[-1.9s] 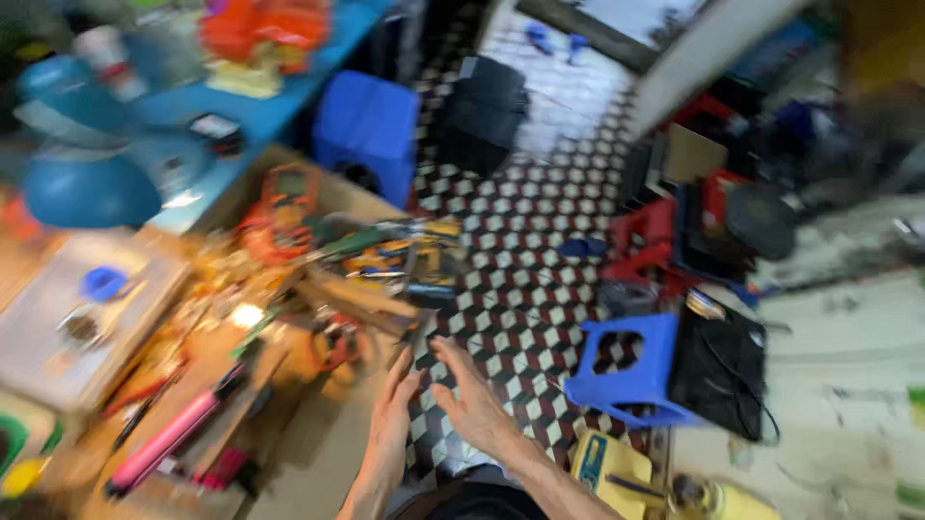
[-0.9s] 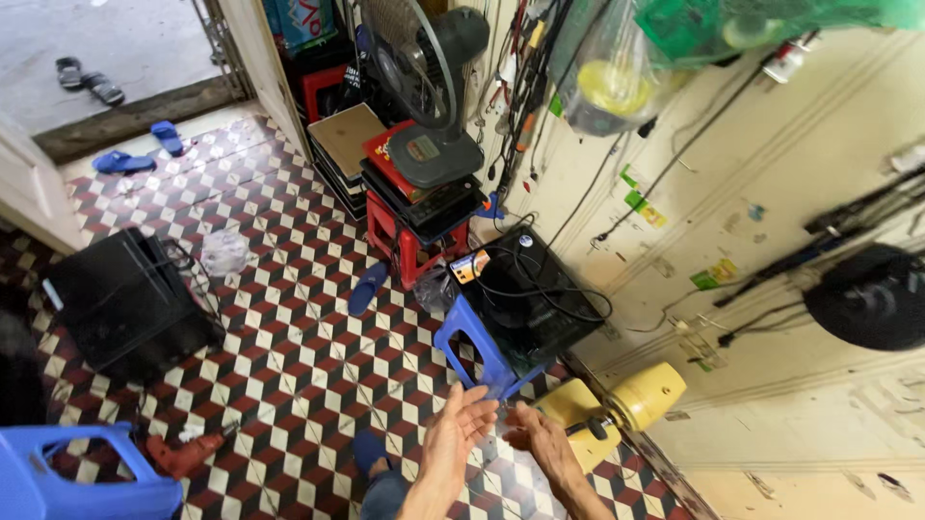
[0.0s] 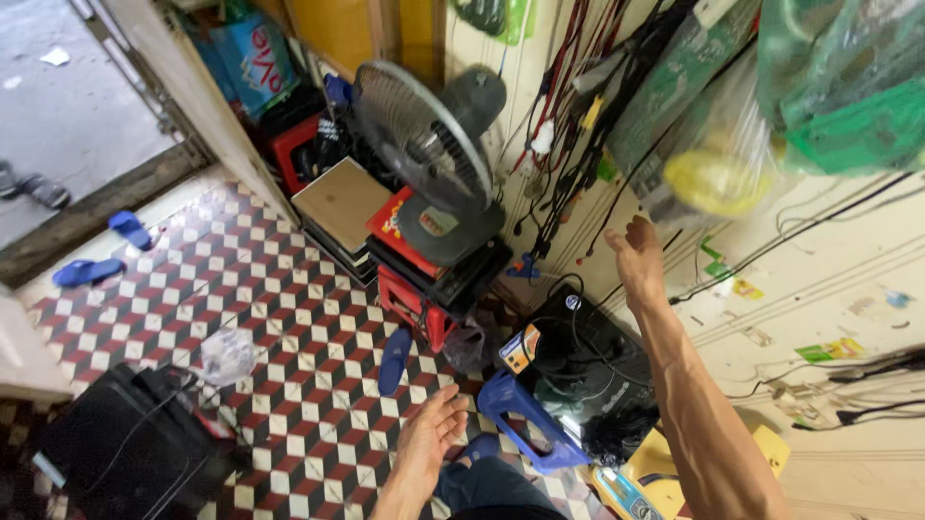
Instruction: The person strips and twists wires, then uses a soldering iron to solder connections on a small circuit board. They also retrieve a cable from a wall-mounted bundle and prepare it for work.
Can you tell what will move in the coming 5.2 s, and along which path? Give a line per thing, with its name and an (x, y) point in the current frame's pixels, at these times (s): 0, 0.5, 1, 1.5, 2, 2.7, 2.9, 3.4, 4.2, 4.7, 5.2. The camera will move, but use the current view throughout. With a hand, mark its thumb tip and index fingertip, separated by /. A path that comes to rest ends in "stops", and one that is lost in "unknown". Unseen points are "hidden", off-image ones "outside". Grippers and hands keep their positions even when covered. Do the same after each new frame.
black cable with red clip and white plug: (672, 137) (685, 139) (643, 175) (656, 124) (656, 126) (711, 56) (790, 42) (811, 49) outside outside (783, 7)
left hand: (438, 391)/(454, 388) (468, 321)/(483, 325) (545, 227)/(563, 237) (584, 192)/(600, 202) (556, 105)/(571, 108) (566, 155)/(586, 147) (592, 206)/(620, 187) (622, 228)/(638, 219) (627, 133)/(630, 93) outside outside
right hand: (609, 235)/(637, 218) (608, 228)/(607, 222) (567, 264)/(563, 261) (521, 276)/(524, 274) (523, 261)/(536, 251) outside outside outside outside outside outside

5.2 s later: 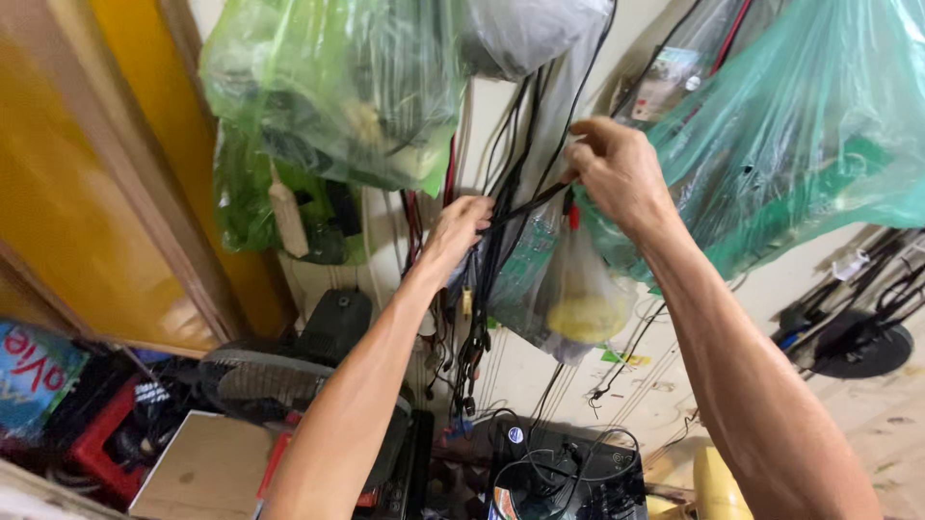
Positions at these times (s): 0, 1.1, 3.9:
black cable with red clip and white plug: (535, 199) (571, 124) (598, 123)
left hand: (488, 193)/(497, 196) (525, 118)/(528, 94) (589, 145)/(603, 144)
right hand: (575, 149)/(570, 139) (623, 67)/(604, 66) outside

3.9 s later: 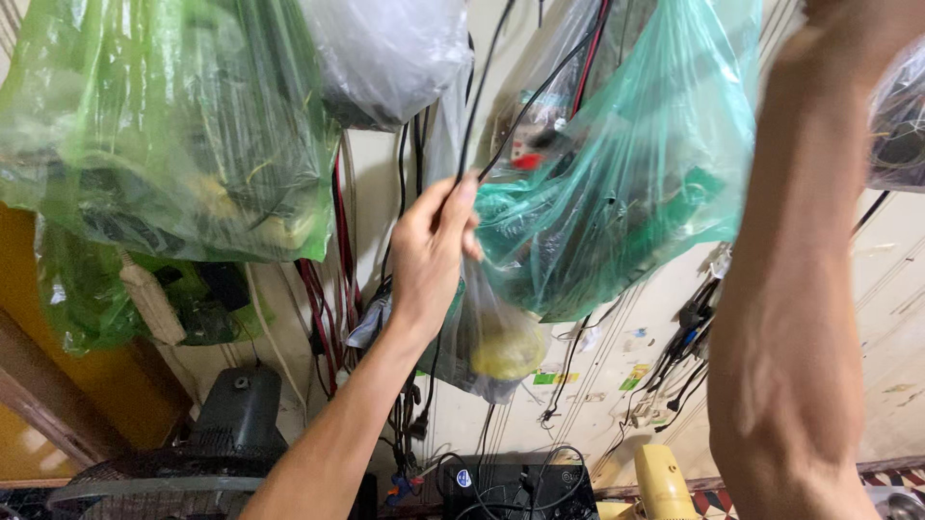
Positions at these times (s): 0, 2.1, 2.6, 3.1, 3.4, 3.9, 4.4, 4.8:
black cable with red clip and white plug: (474, 166) hidden hidden hidden (602, 457) outside outside outside

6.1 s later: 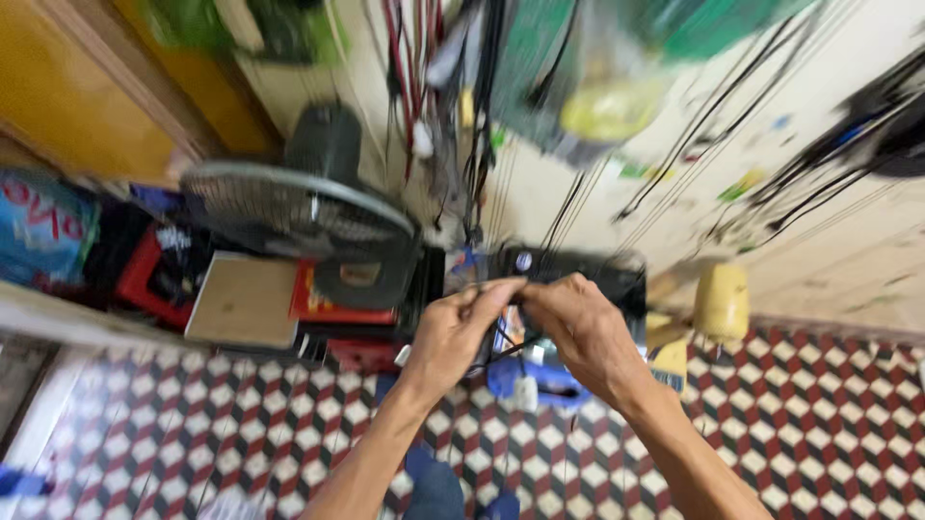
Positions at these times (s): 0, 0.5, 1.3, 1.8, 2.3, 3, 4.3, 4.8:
black cable with red clip and white plug: (509, 339) outside outside outside outside outside outside outside
black power cord with two-pin plug: (556, 311) (722, 60) hidden hidden outside hidden hidden hidden
left hand: (494, 290)/(505, 278) outside outside outside outside outside outside unknown
right hand: (534, 309)/(528, 289) outside unknown

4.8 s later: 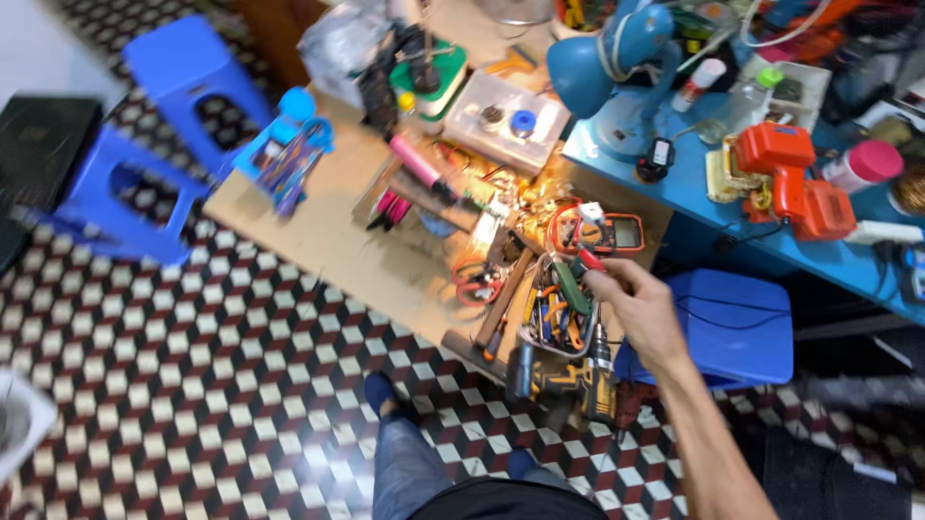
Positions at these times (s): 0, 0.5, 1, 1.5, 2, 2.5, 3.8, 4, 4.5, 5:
black cable with red clip and white plug: (590, 257) (546, 274) (536, 281) (540, 283) (536, 268) (529, 252) (531, 275) (525, 278) (526, 291) (527, 288)
left hand: outside/(433, 481) (342, 238)/(375, 223) (508, 245)/(515, 231) (515, 270)/(512, 265) (522, 251)/(522, 249) (524, 245)/(517, 243) (520, 230)/(522, 218) (499, 272)/(501, 282) (504, 273)/(510, 283) (508, 278)/(509, 282)
right hand: (594, 280)/(590, 270) (546, 278)/(550, 278) (533, 286)/(527, 282) (547, 280)/(532, 280) (539, 260)/(537, 263) (531, 248)/(534, 249) (533, 271)/(546, 274) (535, 276)/(529, 287) stops

